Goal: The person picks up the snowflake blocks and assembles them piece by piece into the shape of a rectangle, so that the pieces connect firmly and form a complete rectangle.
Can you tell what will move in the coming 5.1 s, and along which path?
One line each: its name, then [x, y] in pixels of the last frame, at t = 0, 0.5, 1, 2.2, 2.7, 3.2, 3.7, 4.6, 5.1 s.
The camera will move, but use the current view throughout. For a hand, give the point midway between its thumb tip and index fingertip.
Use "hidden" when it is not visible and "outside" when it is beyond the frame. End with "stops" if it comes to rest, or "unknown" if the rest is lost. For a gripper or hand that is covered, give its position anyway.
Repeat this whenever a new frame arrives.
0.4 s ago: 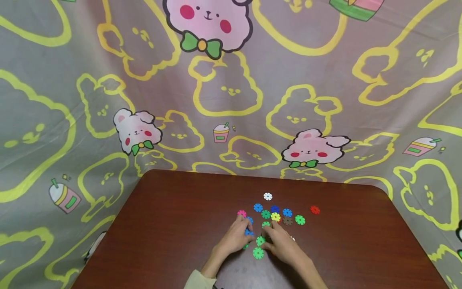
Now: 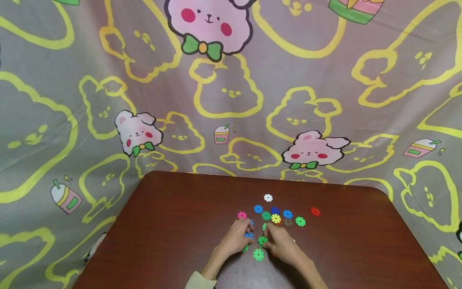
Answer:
blue snowflake block: [249, 236] [247, 234] [249, 230] [264, 216] [265, 217] [266, 218] [266, 219] [258, 212] [256, 211]
green snowflake block: [263, 241] [267, 232] [269, 229] [275, 219] [275, 219] [275, 220] [273, 221] [266, 213] [263, 209]
left hand: [253, 237] [249, 237] [252, 232] [264, 216] [265, 217] [265, 218] [266, 220] [260, 213] [256, 214]
right hand: [264, 241] [267, 235] [271, 230] [277, 215] [277, 215] [277, 216] [276, 216] [272, 233] [274, 241]

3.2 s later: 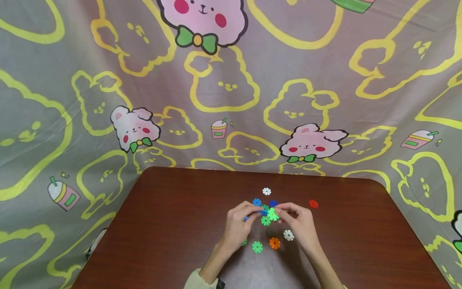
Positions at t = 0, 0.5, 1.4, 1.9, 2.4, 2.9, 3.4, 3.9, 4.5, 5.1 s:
blue snowflake block: [263, 212] [264, 213] [256, 206] [254, 205] [248, 209] [247, 207] [249, 210] [251, 212] [254, 214] [254, 215]
green snowflake block: [273, 214] [271, 215] [264, 207] [260, 203] [255, 203] [256, 204] [258, 208] [261, 209] [263, 213] [264, 214]
brown snowflake block: hidden hidden [273, 230] [273, 229] [272, 229] [273, 212] stops
left hand: [263, 212] [263, 214] [257, 207] [254, 208] [251, 210] [255, 204] [263, 208] [264, 210] [268, 213] [268, 215]
right hand: [275, 210] [273, 210] [270, 227] [272, 234] [269, 232] [273, 211] [278, 207] [276, 209] stops

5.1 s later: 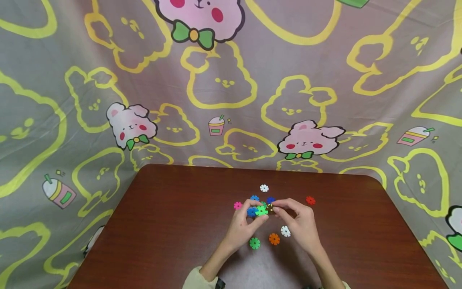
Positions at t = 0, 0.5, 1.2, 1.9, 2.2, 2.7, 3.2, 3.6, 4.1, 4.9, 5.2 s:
blue snowflake block: [252, 212] [251, 212] [243, 206] [240, 203] [240, 204] [245, 209] [245, 209] [246, 210] [248, 211] [238, 201] [247, 195]
green snowflake block: [261, 211] [260, 212] [252, 206] [249, 203] [248, 205] [253, 211] [254, 211] [256, 213] [256, 213] [247, 203] [250, 203]
brown snowflake block: [269, 210] [267, 210] [261, 205] [258, 201] [258, 206] [263, 209] [265, 210] [265, 211] [265, 211] [256, 204] [253, 213]
grayish-white snowflake block: [285, 231] [285, 231] [285, 231] [293, 212] [286, 207] [283, 208] [277, 211] [274, 212] [273, 213] [265, 207] [256, 222]
left hand: [265, 212] [263, 211] [257, 206] [255, 202] [256, 205] [262, 209] [262, 210] [263, 211] [262, 211] [253, 205] [251, 207]
right hand: [272, 207] [269, 208] [280, 221] [292, 218] [285, 206] [282, 206] [276, 208] [274, 210] [272, 208] [282, 222] [285, 229]

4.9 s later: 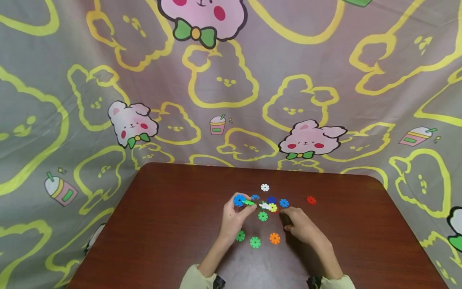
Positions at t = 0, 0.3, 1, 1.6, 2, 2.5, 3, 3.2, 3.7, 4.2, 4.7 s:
blue snowflake block: [239, 201] [248, 195] [255, 200] [265, 207] [268, 210] [270, 213] [268, 214] [268, 214] [266, 210] [262, 208] [262, 209]
green snowflake block: [248, 202] [251, 203] [255, 207] [263, 215] stops
brown snowflake block: [257, 204] [254, 212] [252, 215] [258, 223] [256, 224] [256, 224] [254, 225] [254, 225] [260, 228] stops
grayish-white snowflake block: [266, 206] [257, 221] [249, 223] [253, 230] [250, 229] [250, 228] [247, 229] [248, 229] [258, 236] [259, 235] [255, 235]
brown snowflake block: [284, 211] [285, 217] [283, 205] [281, 204] [279, 205] [278, 208] [273, 209] [273, 210] [270, 204] [265, 200] [266, 202]
left hand: [254, 204] [252, 206] [255, 204] [263, 210] [266, 213] [266, 211] [263, 214] stops
right hand: [283, 222] [286, 229] [282, 206] [280, 201] [279, 203] [277, 205] [273, 208] [273, 207] [280, 203] [295, 217] [294, 223]

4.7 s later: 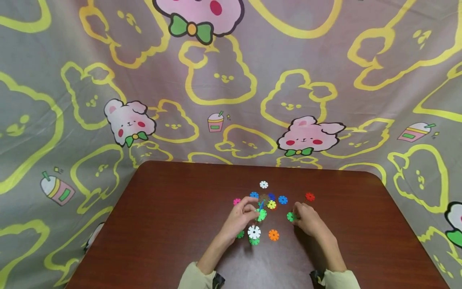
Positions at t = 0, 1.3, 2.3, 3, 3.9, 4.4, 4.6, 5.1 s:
blue snowflake block: [261, 206] [261, 210] [263, 210] [260, 210] [258, 213] [255, 216] [254, 218] [251, 213]
green snowflake block: [261, 215] [254, 212] [254, 212] [254, 217] [251, 219] [249, 223] [248, 227] [248, 222]
brown snowflake block: [257, 224] hidden hidden hidden hidden [241, 228] [241, 233] [245, 231]
grayish-white snowflake block: [254, 232] hidden hidden hidden hidden [235, 234] [235, 240] [242, 239]
brown snowflake block: [265, 199] [269, 207] [270, 208] [268, 208] [265, 210] [262, 211] [260, 212] [254, 207]
green snowflake block: [291, 217] [281, 206] [278, 204] [273, 205] [271, 205] [268, 206] [265, 207] [257, 201]
right hand: [293, 220] [280, 204] [280, 203] [275, 204] [273, 204] [271, 207] [268, 209] [261, 223]

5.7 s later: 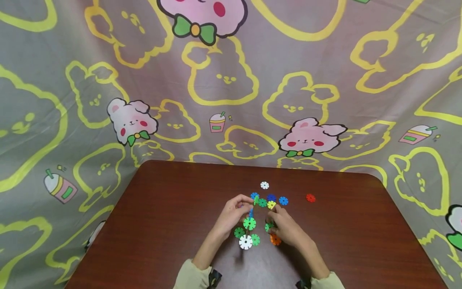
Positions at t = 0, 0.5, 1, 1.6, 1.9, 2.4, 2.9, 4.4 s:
blue snowflake block: [251, 214] [251, 215] [254, 219] [257, 222] [257, 223] [255, 225] [255, 224] [251, 211]
green snowflake block: [250, 223] [248, 225] [250, 228] [252, 230] [251, 231] [250, 233] [249, 232] [255, 221]
brown snowflake block: [248, 233] [246, 234] [246, 237] [247, 238] [246, 239] [245, 241] [244, 240] [258, 230]
grayish-white snowflake block: [245, 242] [243, 243] [242, 245] [242, 246] [241, 247] [239, 249] [238, 248] [261, 239]
brown snowflake block: [253, 207] [254, 209] [258, 213] [261, 215] [261, 216] [261, 219] [260, 219] [250, 205]
green snowflake block: [256, 201] [257, 203] [263, 207] [266, 210] [266, 211] [265, 214] [263, 214] [248, 200]
green snowflake block: [269, 227] [271, 209] [273, 205] [274, 206] [273, 207] [271, 209] [270, 208] [247, 192]
left hand: [254, 206] [254, 207] [260, 211] [264, 213] [264, 214] [263, 215] [259, 214] [246, 196]
right hand: [267, 228] [270, 210] [275, 202] [276, 203] [275, 202] [271, 205] [270, 204] [275, 206]

